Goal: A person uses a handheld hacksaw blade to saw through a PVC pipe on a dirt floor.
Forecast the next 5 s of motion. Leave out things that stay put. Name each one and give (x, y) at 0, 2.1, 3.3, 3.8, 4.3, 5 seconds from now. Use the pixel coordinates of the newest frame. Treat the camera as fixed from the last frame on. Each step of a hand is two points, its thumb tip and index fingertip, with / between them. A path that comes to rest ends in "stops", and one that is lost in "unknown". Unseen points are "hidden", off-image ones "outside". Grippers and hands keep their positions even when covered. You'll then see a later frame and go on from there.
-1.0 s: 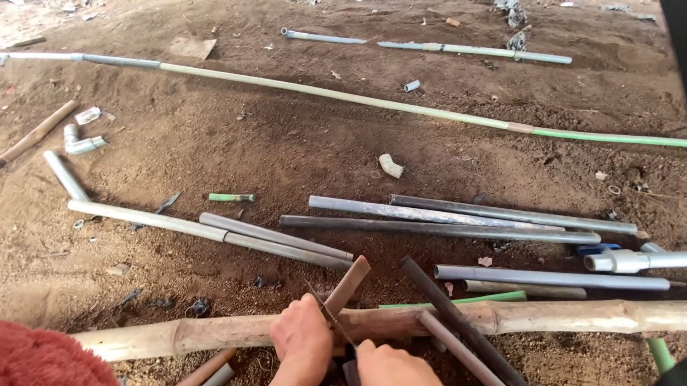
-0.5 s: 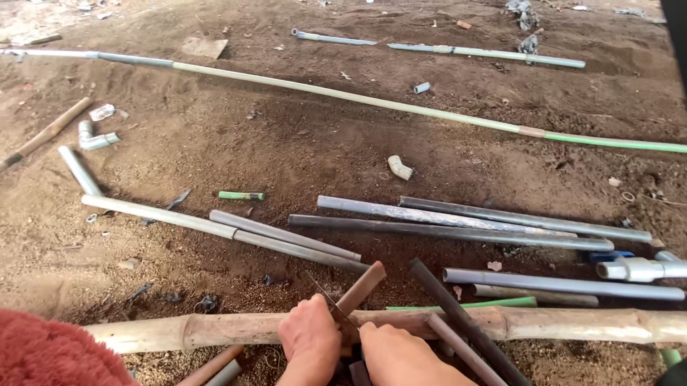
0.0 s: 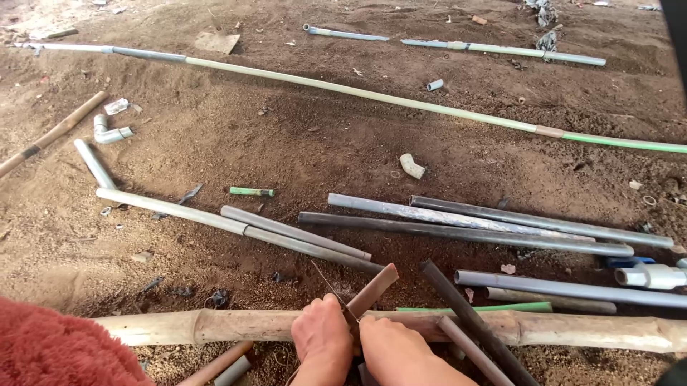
hacksaw blade with black handle: (346, 308) (359, 330) (355, 301) (427, 234) (441, 242) (428, 256)
flattened brown PVC pipe: (346, 314) (343, 313) (346, 309) (362, 302) (364, 320) (402, 332)
left hand: (335, 313)/(330, 317) (337, 320)/(327, 319) (343, 320)/(330, 322) (363, 309)/(354, 312) (399, 344)/(369, 305) (410, 344)/(417, 346)
right hand: (375, 350)/(371, 342) outside/(382, 351) (385, 343)/(361, 312) (423, 280)/(423, 287) (419, 267)/(408, 285) (425, 258)/(413, 291)

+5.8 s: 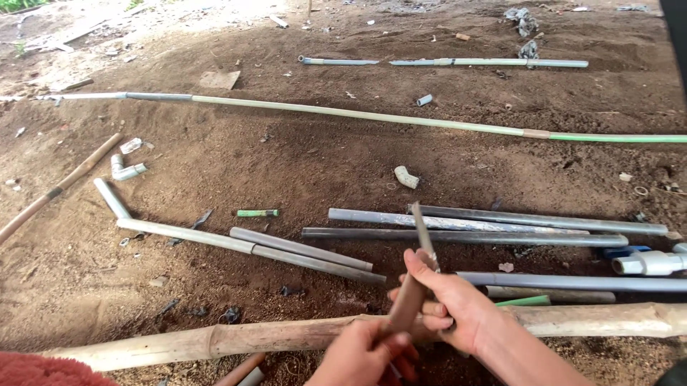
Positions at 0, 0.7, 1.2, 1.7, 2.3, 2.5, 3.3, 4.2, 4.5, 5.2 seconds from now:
hacksaw blade with black handle: (425, 241) (430, 233) (416, 228) (371, 292) (420, 205) (420, 211) (374, 287) (416, 252) (447, 185) (300, 231)
flattened brown PVC pipe: (393, 331) (353, 306) (348, 291) (322, 276) (346, 262) (348, 273) (335, 269) (340, 273) (369, 302) (362, 332)
left hand: (406, 344)/(412, 351) (348, 248)/(370, 321) (353, 247)/(365, 293) (316, 231)/(342, 272) (345, 221)/(359, 272) (350, 233)/(362, 282) (324, 226)/(363, 247) (328, 230)/(365, 255) (375, 289)/(390, 298) (373, 309)/(383, 319)
right hand: (413, 253)/(403, 287) (421, 254)/(421, 265) (412, 246)/(414, 247) (375, 290)/(354, 293) (410, 231)/(397, 244) (410, 235)/(396, 254) (384, 283)/(362, 268) (402, 261)/(393, 266) (431, 232)/(433, 249) (372, 281)/(368, 272)

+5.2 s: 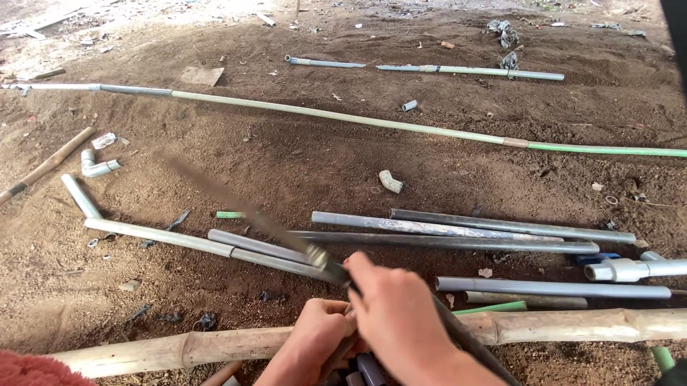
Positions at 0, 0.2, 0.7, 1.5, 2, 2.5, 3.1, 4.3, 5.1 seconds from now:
hacksaw blade with black handle: (284, 236) (237, 302) (428, 207) (352, 330) (357, 340) (351, 331) (349, 339) (350, 333) (344, 326)
flattened brown PVC pipe: (346, 339) (334, 366) (358, 323) (327, 326) (317, 335) (323, 332) (321, 337) (326, 336) (331, 329)
left hand: (357, 315)/(367, 325) (360, 327)/(362, 334) (381, 331)/(364, 311) (319, 332)/(318, 341) (318, 331)/(315, 337) (331, 339)/(320, 340) (326, 337)/(322, 344) (339, 343)/(327, 355) (330, 342)/(334, 349)
right hand: (356, 287)/(353, 278) (334, 310)/(338, 312) (415, 257)/(411, 273) (397, 377)/(397, 368) outside/(392, 376) (371, 371)/(383, 362) (374, 378)/(376, 380) (373, 370)/(380, 379) (376, 367)/(379, 356)

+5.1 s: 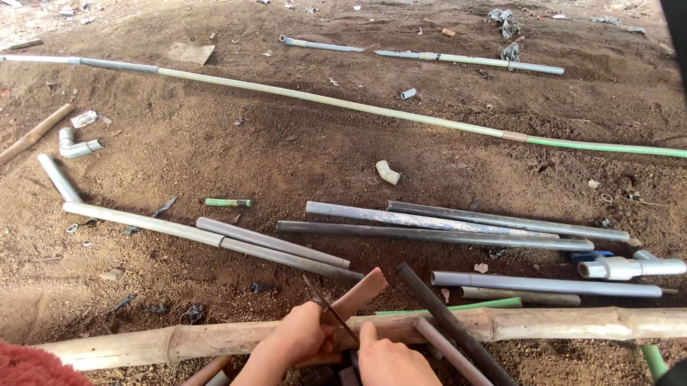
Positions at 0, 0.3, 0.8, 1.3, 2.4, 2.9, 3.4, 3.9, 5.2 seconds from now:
hacksaw blade with black handle: (338, 318) (345, 324) (335, 313) (330, 310) (341, 307) (340, 303) (347, 296) (349, 304) (349, 304)
flattened brown PVC pipe: (324, 321) (326, 321) (322, 318) (322, 314) (326, 307) (333, 314) (331, 314) (325, 306) (339, 314)
left hand: (322, 334)/(327, 341) (325, 324)/(333, 335) (320, 321)/(323, 330) (320, 317)/(322, 327) (329, 315)/(328, 327) (336, 319)/(338, 330) (335, 327)/(332, 328) (327, 313)/(330, 331) (344, 323)/(340, 327)
right hand: (370, 359)/(373, 348) (370, 364)/(374, 360) (366, 367)/(363, 358) (352, 351)/(351, 338) (364, 357)/(367, 339) (359, 328)/(359, 334) (358, 320)/(351, 339) (372, 340)/(386, 335) (372, 337)/(375, 332)

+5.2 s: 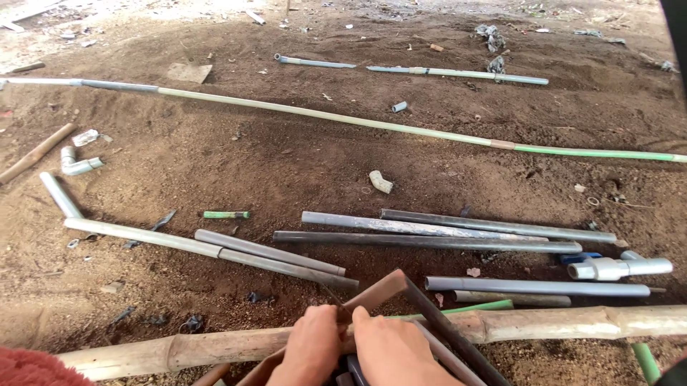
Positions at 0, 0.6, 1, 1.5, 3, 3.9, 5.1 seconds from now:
hacksaw blade with black handle: (343, 307) (343, 305) (339, 304) (347, 280) (350, 313) (337, 302) (344, 293)
flattened brown PVC pipe: (334, 317) (334, 320) (342, 320) (327, 302) (315, 290) (317, 302) (311, 299)
left hand: (340, 327)/(335, 331) (343, 333)/(345, 337) (342, 338)/(352, 350) (330, 310)/(335, 323) (319, 295)/(321, 310) (323, 308)/(319, 313) (318, 307)/(320, 308)
right hand: (365, 338)/(369, 334) (357, 329)/(346, 340) (374, 350)/(375, 334) (367, 315)/(374, 316) (401, 370)/(403, 369) (373, 341)/(372, 340) (363, 322)/(364, 353)

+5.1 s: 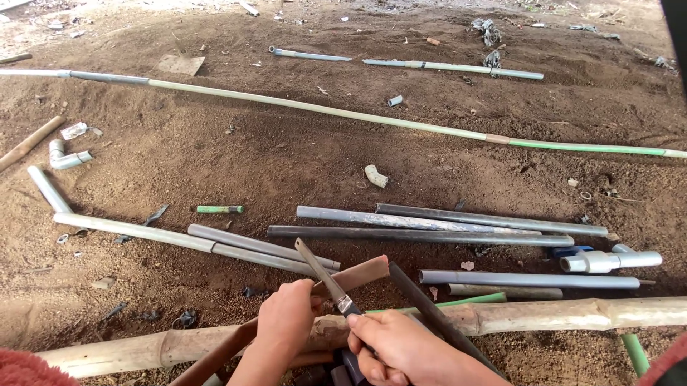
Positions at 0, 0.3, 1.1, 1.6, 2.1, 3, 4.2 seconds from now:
hacksaw blade with black handle: (336, 292) (341, 282) (397, 217) (342, 271) (348, 298) (343, 279) (349, 332)
flattened brown PVC pipe: (304, 297) (308, 290) (305, 276) (288, 257) (284, 251) (304, 268) (311, 322)
left hand: (311, 306)/(312, 306) (316, 295)/(317, 300) (314, 277)/(320, 276) (287, 236)/(296, 267) (270, 226)/(286, 264) (308, 251)/(319, 283) (318, 317)/(314, 318)
right hand: (356, 320)/(357, 351) (364, 310)/(361, 337) (409, 275)/(406, 300) (382, 333)/(386, 326) (389, 349)/(390, 333) (388, 347)/(382, 335) (383, 385)/(388, 374)

